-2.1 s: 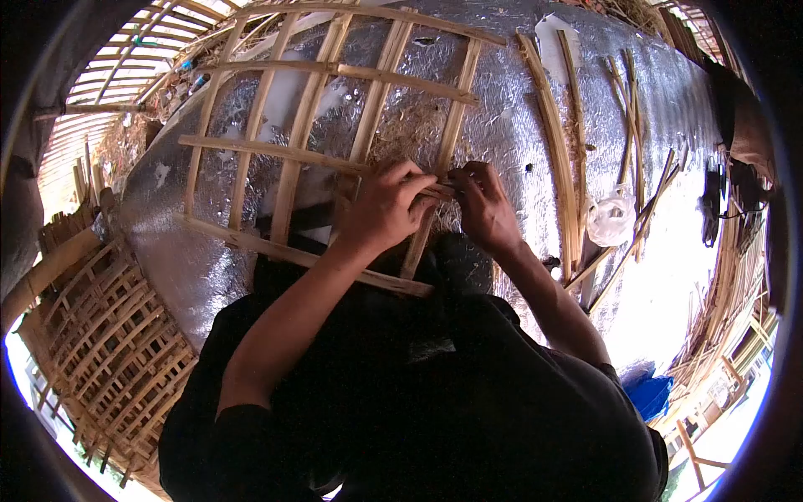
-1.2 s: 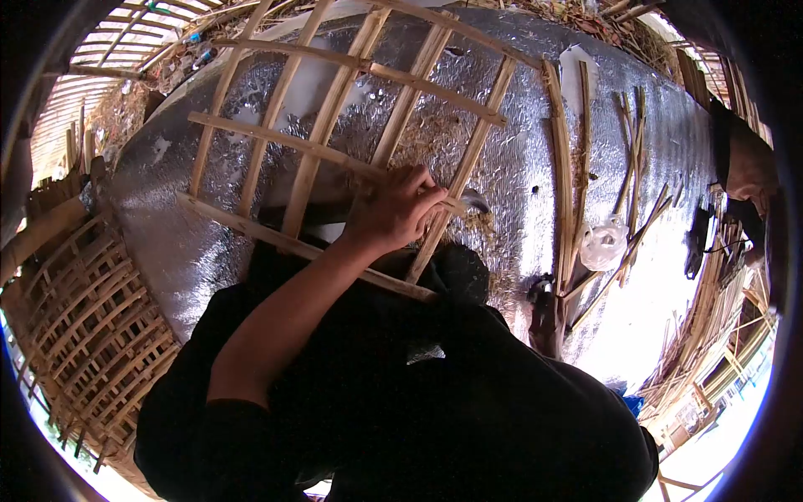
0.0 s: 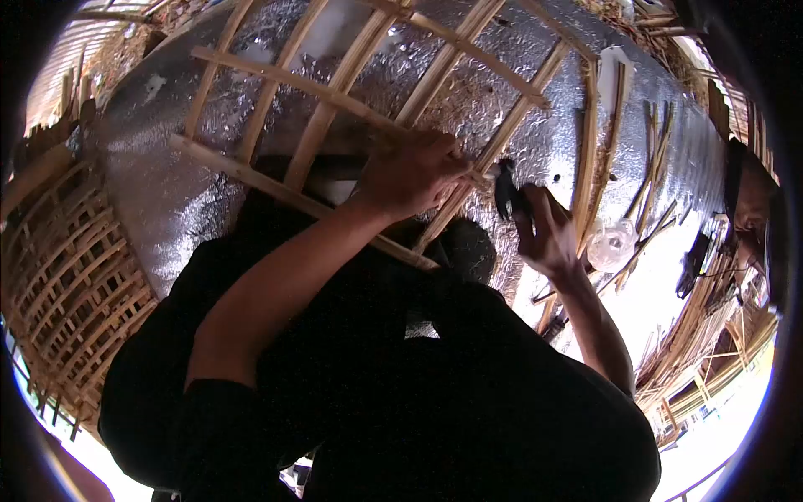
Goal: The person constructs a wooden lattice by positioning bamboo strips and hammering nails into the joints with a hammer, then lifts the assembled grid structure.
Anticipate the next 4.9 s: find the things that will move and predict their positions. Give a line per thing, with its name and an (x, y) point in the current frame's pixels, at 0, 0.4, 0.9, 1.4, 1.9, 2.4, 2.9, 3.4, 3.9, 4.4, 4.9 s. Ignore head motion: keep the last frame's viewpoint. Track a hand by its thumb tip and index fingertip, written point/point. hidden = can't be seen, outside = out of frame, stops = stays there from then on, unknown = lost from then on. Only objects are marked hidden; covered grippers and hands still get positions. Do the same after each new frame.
bamboo lattice grid: (351, 68) (347, 70) (345, 71) (346, 72) (349, 78) (351, 75) (348, 79) (353, 79) (366, 75) (351, 78) (360, 87)
black claw hammer: (511, 198) (496, 209) (493, 209) (510, 201) (521, 198) (556, 166) (546, 164) (505, 184) (525, 185) (550, 157) (522, 192)
right hand: (513, 210)/(514, 194) (508, 228)/(508, 214) (507, 215)/(501, 201) (518, 215)/(505, 201) (543, 177)/(530, 203) (544, 170)/(538, 170) (523, 175)/(519, 174) (513, 181)/(512, 175) (529, 176)/(522, 187) (528, 166)/(517, 167) (517, 183)/(521, 183)

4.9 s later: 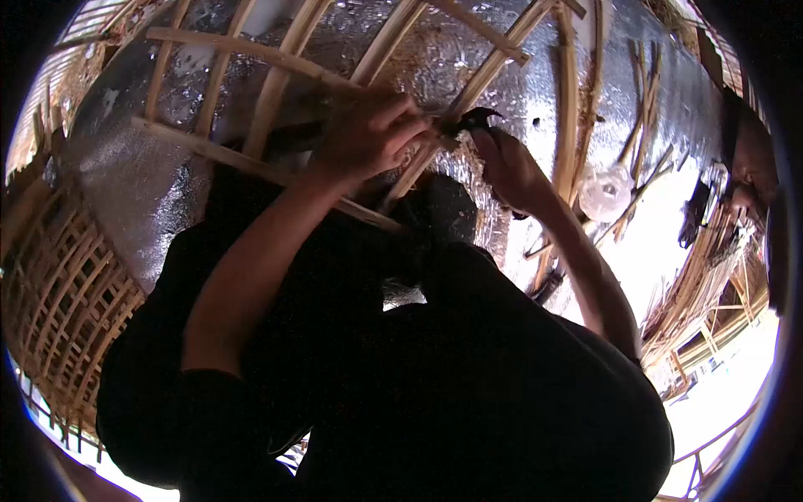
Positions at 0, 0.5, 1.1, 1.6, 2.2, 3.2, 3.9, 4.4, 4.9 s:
bamboo lattice grid: (299, 53) (307, 31) (328, 17) (352, 15) (328, 15) (322, 14) (332, 2) (303, 9) outside
black claw hammer: (484, 136) (498, 127) (548, 164) (576, 206) stops
left hand: (418, 137)/(422, 123) (426, 134)/(432, 119) (431, 135)/(448, 121) (384, 31)/(391, 14) (307, 30)/(282, 19) (287, 23)/(280, 51) (315, 38)/(293, 40) (259, 29)/(240, 35) outside
right hand: (487, 128)/(494, 129) (488, 131)/(488, 133) (524, 165)/(545, 157) (481, 163)/(503, 139) (457, 149)/(473, 118) (484, 135)/(511, 109) (526, 176)/(542, 161) (519, 156)/(551, 135) (460, 125)/(498, 74)

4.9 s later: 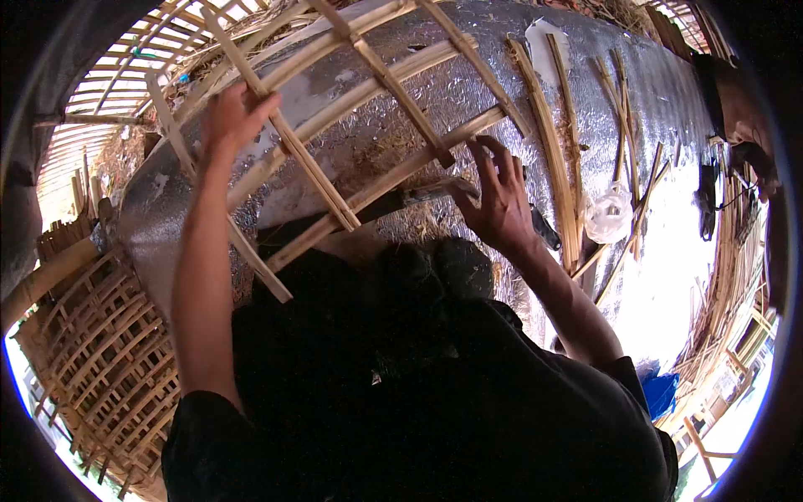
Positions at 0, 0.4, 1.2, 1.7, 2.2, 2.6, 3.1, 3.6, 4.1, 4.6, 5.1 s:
bamboo lattice grid: (324, 88) (337, 89) (341, 100) (338, 98) (338, 98) (338, 98) (342, 98) (338, 96) (342, 91) (326, 66) (253, 102)
black claw hammer: (540, 223) (540, 223) (527, 209) (512, 251) (491, 204) (532, 213) (520, 218) (517, 217) (532, 217) (547, 215) (531, 216)
left hand: (275, 98)/(255, 97) (294, 92)/(273, 81) (431, 213)/(407, 188) (435, 213)/(410, 183) (401, 156)/(389, 140) (360, 101)/(342, 85) (371, 110)/(348, 95) (375, 143)/(351, 118) (304, 183)/(308, 132) (350, 149)/(311, 109) (348, 96)/(309, 109)
right hand: (454, 189)/(471, 138) (465, 194)/(463, 181) (517, 226)/(543, 198) (513, 274)/(520, 261) (490, 228)/(501, 217) (518, 229)/(519, 223) (509, 231)/(509, 226) (505, 232)/(505, 229) (516, 227)/(518, 238) (531, 223)/(529, 222) (514, 227)/(517, 221)

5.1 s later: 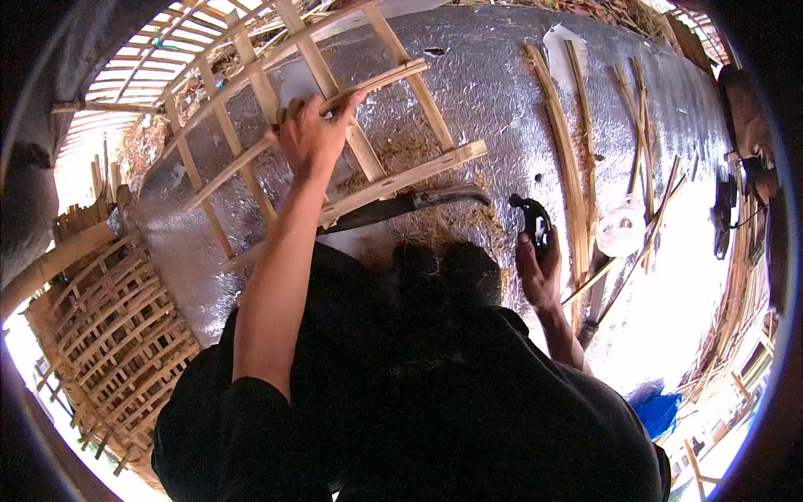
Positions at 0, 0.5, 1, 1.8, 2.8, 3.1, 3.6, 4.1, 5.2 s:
bamboo lattice grid: (270, 100) (290, 126) (304, 136) (321, 151) (373, 149) (382, 154) stops
black claw hammer: (536, 226) (520, 212) (549, 202) (497, 178) (489, 180) (499, 184) (516, 208) (500, 218) (495, 193)
left hand: (363, 98)/(325, 108) (381, 116)/(344, 126) (390, 146)/(350, 135) (398, 198)/(360, 188) (382, 203)/(352, 186) (411, 199)/(391, 174) (434, 199)/(432, 183) (436, 198)/(436, 177) (440, 194)/(437, 176)
right hand: (523, 235)/(527, 229) (504, 224)/(514, 221) (534, 210)/(538, 212) (476, 207)/(494, 164) (473, 196)/(494, 175) (485, 197)/(503, 177) (524, 209)/(502, 215) (490, 232)/(502, 222) (498, 198)/(509, 182)

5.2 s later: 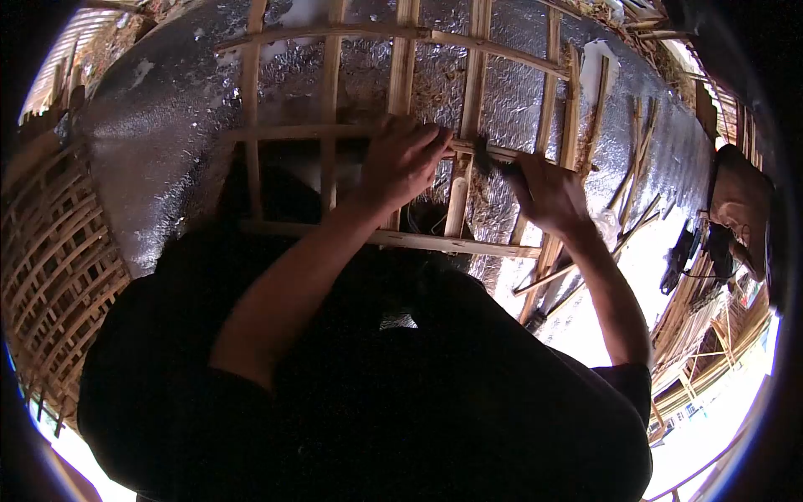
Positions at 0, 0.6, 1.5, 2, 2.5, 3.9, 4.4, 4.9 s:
black claw hammer: (502, 169) (515, 154) (492, 176) (495, 167) (527, 178) (500, 123) (504, 118) (519, 101)
right hand: (506, 175)/(517, 163) (517, 162)/(518, 152) (504, 183)/(476, 196) (496, 174)/(469, 180) (513, 176)/(515, 171) (507, 131)/(507, 125) (512, 121)/(512, 123) (527, 102)/(523, 104)

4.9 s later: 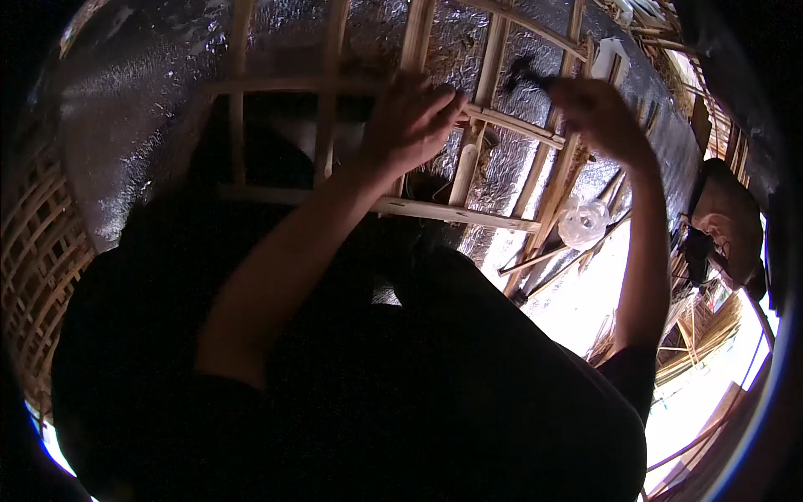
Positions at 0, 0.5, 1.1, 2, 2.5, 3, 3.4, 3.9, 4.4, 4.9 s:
bamboo lattice grid: (415, 45) (418, 43) (416, 45) (415, 37) (416, 34) (426, 33) (428, 35) (463, 69) stops
black claw hammer: (540, 82) (559, 62) (531, 84) (583, 96) (558, 132) (530, 97) (514, 88) (537, 152) (470, 168) (470, 151)
left hand: (453, 114)/(464, 98) (456, 112)/(463, 95) (460, 114)/(465, 96) (464, 114)/(465, 93) (470, 110)/(478, 104) (426, 33)/(403, 4) (374, 95)/(350, 71) (409, 123)/(391, 104) stops
right hand: (550, 85)/(542, 85) (556, 76)/(550, 72) (540, 90)/(535, 85) (559, 111)/(570, 101) (538, 140)/(545, 137) (507, 107)/(528, 90) (495, 102)/(519, 81) (518, 164)/(541, 143) (492, 196)/(497, 152) (481, 184)/(485, 140)

